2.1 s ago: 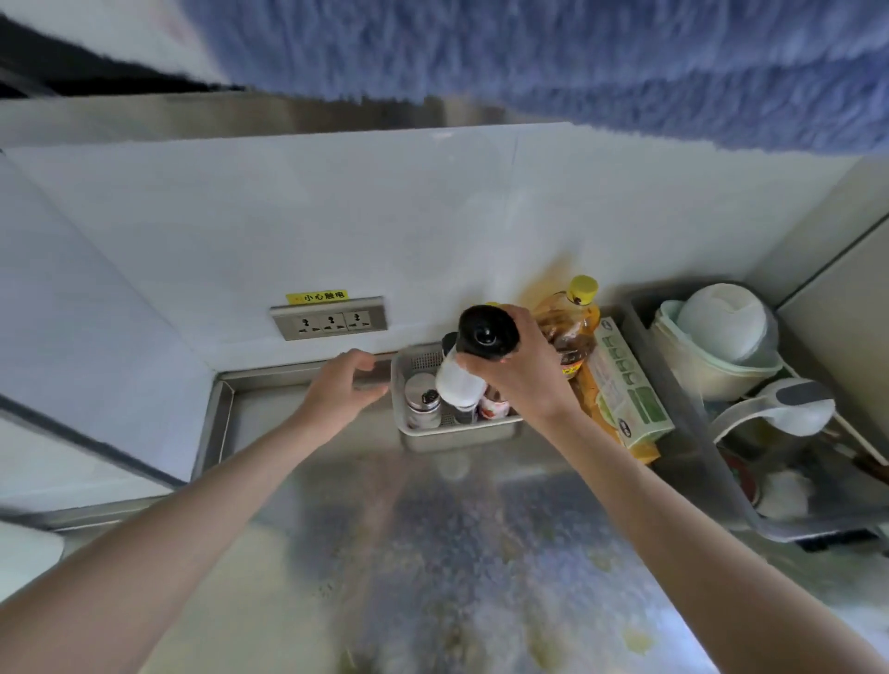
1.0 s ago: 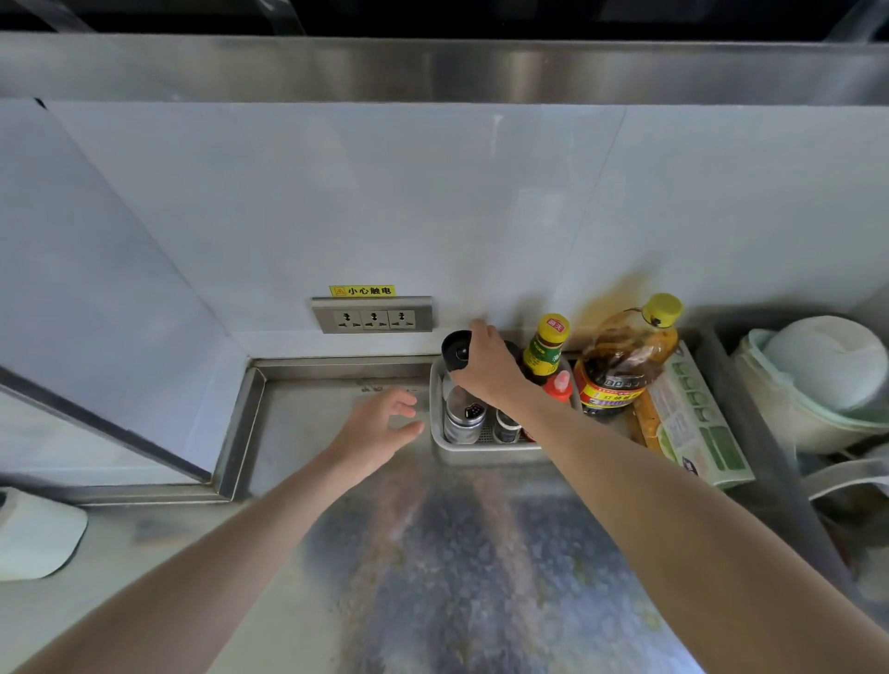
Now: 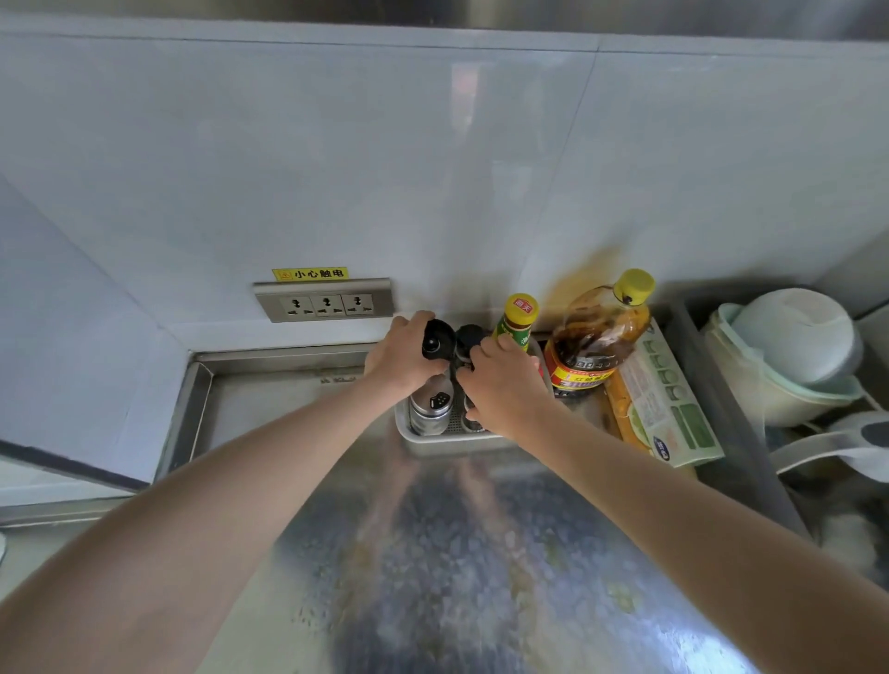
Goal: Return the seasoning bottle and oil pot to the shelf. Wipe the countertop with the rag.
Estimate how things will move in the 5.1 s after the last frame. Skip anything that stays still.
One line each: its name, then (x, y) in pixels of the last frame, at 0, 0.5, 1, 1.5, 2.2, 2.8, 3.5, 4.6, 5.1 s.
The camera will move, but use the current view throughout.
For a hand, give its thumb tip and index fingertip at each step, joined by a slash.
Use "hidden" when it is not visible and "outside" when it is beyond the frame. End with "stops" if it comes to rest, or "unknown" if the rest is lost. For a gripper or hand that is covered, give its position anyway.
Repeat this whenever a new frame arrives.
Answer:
left hand: (448, 364)/(434, 315) (446, 369)/(436, 318) (444, 406)/(418, 406) (444, 407)/(426, 404) (442, 404)/(423, 389) (449, 411)/(427, 383) (461, 513)/(441, 461) unknown
right hand: (464, 399)/(465, 370) (460, 401)/(465, 380) (481, 356)/(483, 346) (460, 352)/(475, 337) (500, 366)/(523, 341) (518, 385)/(528, 374) (544, 524)/(563, 464) unknown

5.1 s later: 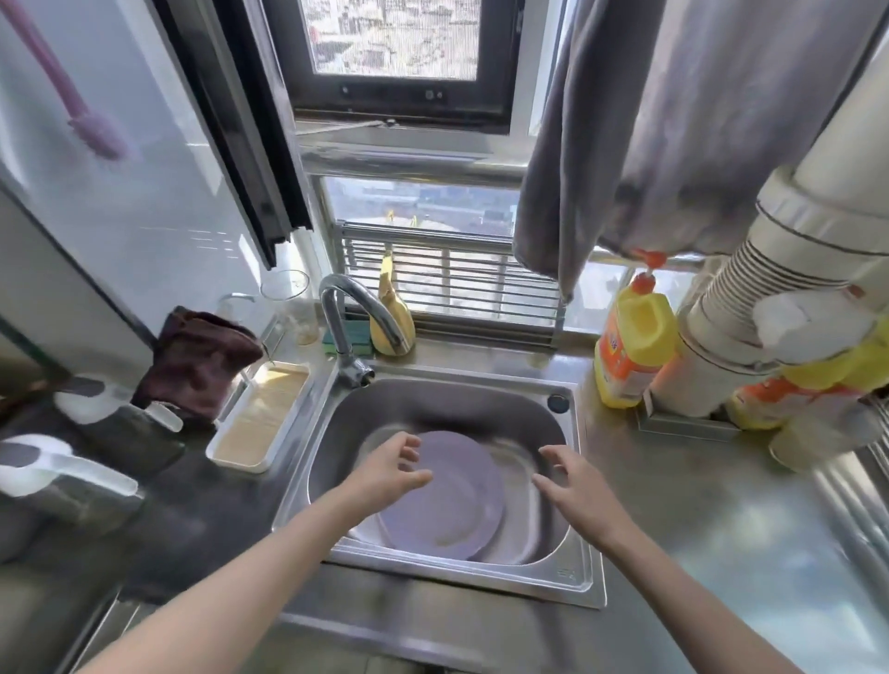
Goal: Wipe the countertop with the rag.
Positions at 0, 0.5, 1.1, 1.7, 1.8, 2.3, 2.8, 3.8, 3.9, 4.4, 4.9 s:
dark brown rag: (195, 361) (195, 361) (202, 361) (172, 325) (192, 328) (359, 369) (515, 410) (770, 436) (768, 426) (750, 500) (671, 552)
left hand: (432, 470)/(422, 443) (327, 372)/(318, 364) (164, 374)/(144, 368) (103, 272)/(95, 263) (81, 248)/(126, 236) (372, 324)/(384, 326) (548, 342)/(558, 342) (720, 373)/(736, 380) (731, 353)/(757, 353) (718, 446)/(732, 432) (615, 543)/(634, 544)
right hand: (533, 475)/(538, 451) (416, 408)/(418, 384) (220, 340)/(238, 349) (152, 268)/(151, 265) (158, 258)/(156, 258) (375, 301)/(373, 299) (553, 402)/(557, 377) (815, 381)/(825, 371) (831, 393)/(823, 372) (822, 441)/(806, 427) (736, 581)/(718, 572)

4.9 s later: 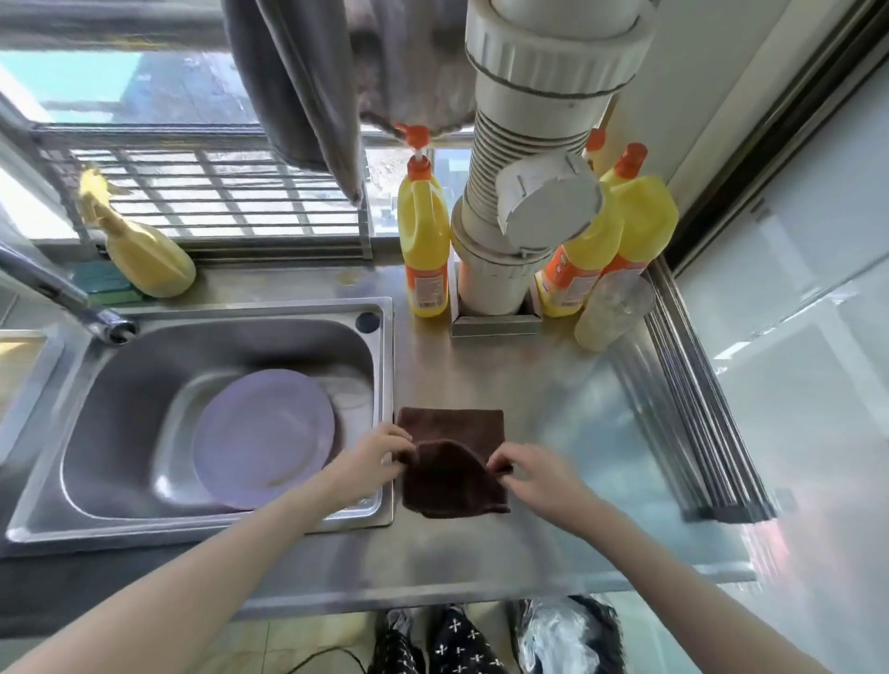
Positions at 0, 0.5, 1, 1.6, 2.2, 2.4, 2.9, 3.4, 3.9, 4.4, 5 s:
dark brown rag: (453, 461) (455, 464) (581, 510) (581, 503) (614, 486) (637, 411) (614, 402) (559, 395) (548, 382) (516, 386) (428, 422)
left hand: (395, 465)/(416, 462) (382, 421)/(398, 403) (459, 494)/(437, 408) (461, 491)/(436, 403) (536, 467)/(519, 372) (537, 468)/(518, 371) (542, 465)/(520, 369) (456, 454)/(390, 381) (450, 459)/(387, 382) (416, 469)/(375, 404) (351, 488)/(341, 441)
right hand: (503, 478)/(490, 472) (415, 451)/(442, 425) (534, 477)/(577, 454) (543, 489)/(563, 451) (580, 493)/(582, 446) (606, 391)/(627, 370) (581, 385)/(602, 364) (521, 383)/(535, 359) (512, 367)/(530, 341) (483, 371)/(496, 344) (410, 415)/(396, 397)

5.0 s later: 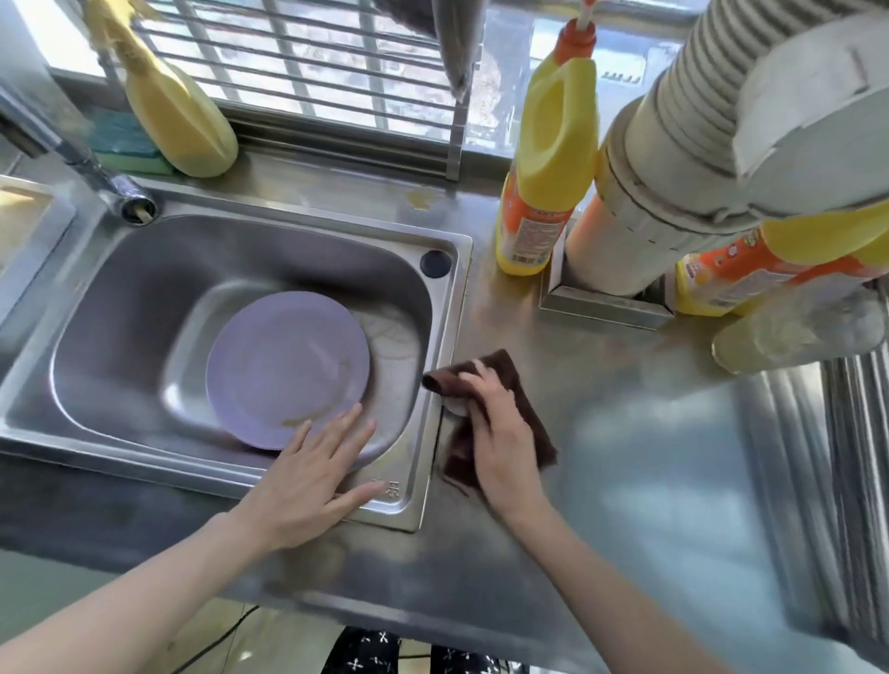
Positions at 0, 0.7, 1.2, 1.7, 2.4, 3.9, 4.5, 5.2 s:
dark brown rag: (490, 417) (454, 519) (483, 478) (434, 478) (465, 545) (297, 538) (225, 517) (133, 504)
left hand: (377, 486)/(374, 409) (343, 579)/(338, 477) (328, 596)/(276, 485) (311, 637)/(247, 487) (244, 673)/(171, 551) outside (5, 521)/outside outside
right hand: (469, 403)/(455, 373) (395, 551)/(402, 489) (423, 462)/(436, 419) (391, 495)/(393, 436) (403, 567)/(448, 501) (267, 539)/(288, 486) (191, 536)/(211, 468) (95, 531)/(104, 462)

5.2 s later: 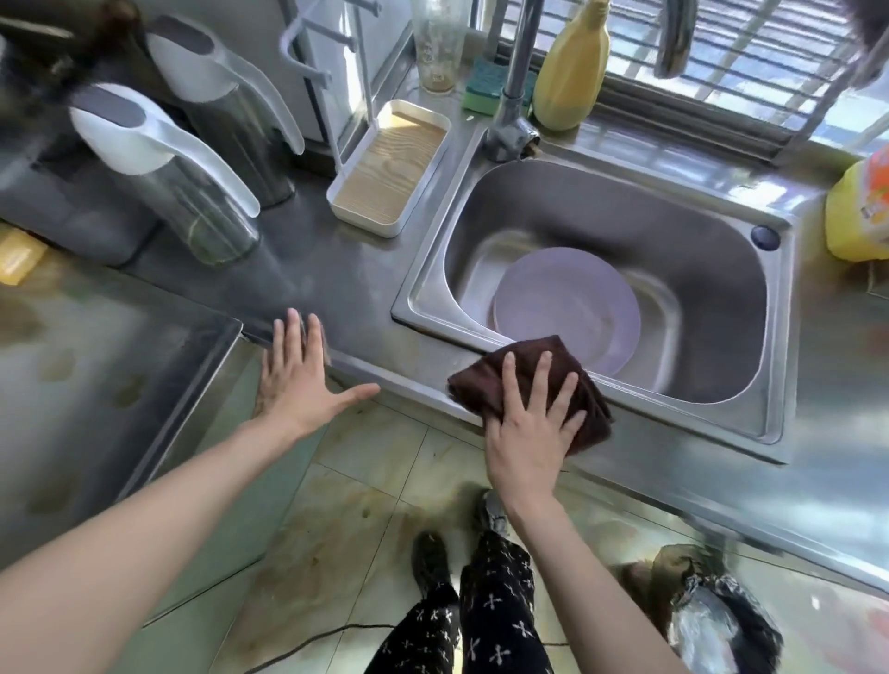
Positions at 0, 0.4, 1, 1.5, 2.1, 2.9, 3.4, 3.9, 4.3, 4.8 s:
dark brown rag: (532, 393) (443, 357) (319, 264) (334, 352) (522, 355) (735, 267) (744, 218) (762, 190) (729, 166) (642, 137)
left hand: (381, 387)/(309, 308) (361, 393)/(300, 305) (288, 365)/(199, 300) (298, 389)/(209, 309) (487, 332)/(493, 349) (673, 243)/(726, 230) (695, 214)/(727, 180) (632, 200)/(602, 142) (607, 212)/(600, 146) (584, 200)/(583, 134)
right hand: (487, 412)/(510, 354) (423, 390)/(414, 349) (292, 290)/(281, 246) (342, 371)/(292, 364) (556, 303)/(511, 297) (761, 283)/(759, 247) (755, 243)/(783, 210) (706, 177)/(739, 165) (692, 182)/(697, 183) (600, 166)/(611, 154)

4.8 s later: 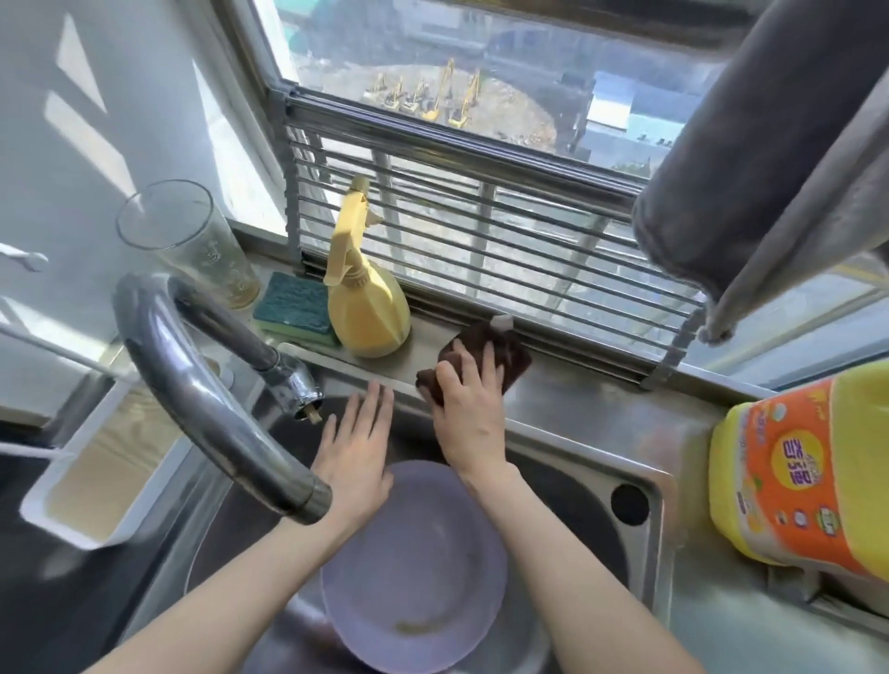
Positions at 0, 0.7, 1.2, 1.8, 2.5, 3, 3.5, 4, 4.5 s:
dark brown rag: (476, 359) (428, 356) (613, 423) (690, 575) outside outside outside outside outside
left hand: (393, 459)/(387, 378) (396, 471)/(390, 391) (414, 519)/(438, 438) outside/(488, 587) outside outside outside outside outside
right hand: (428, 396)/(439, 383) (390, 386)/(404, 375) (561, 440)/(577, 434) (642, 600)/(660, 598) outside outside outside outside outside

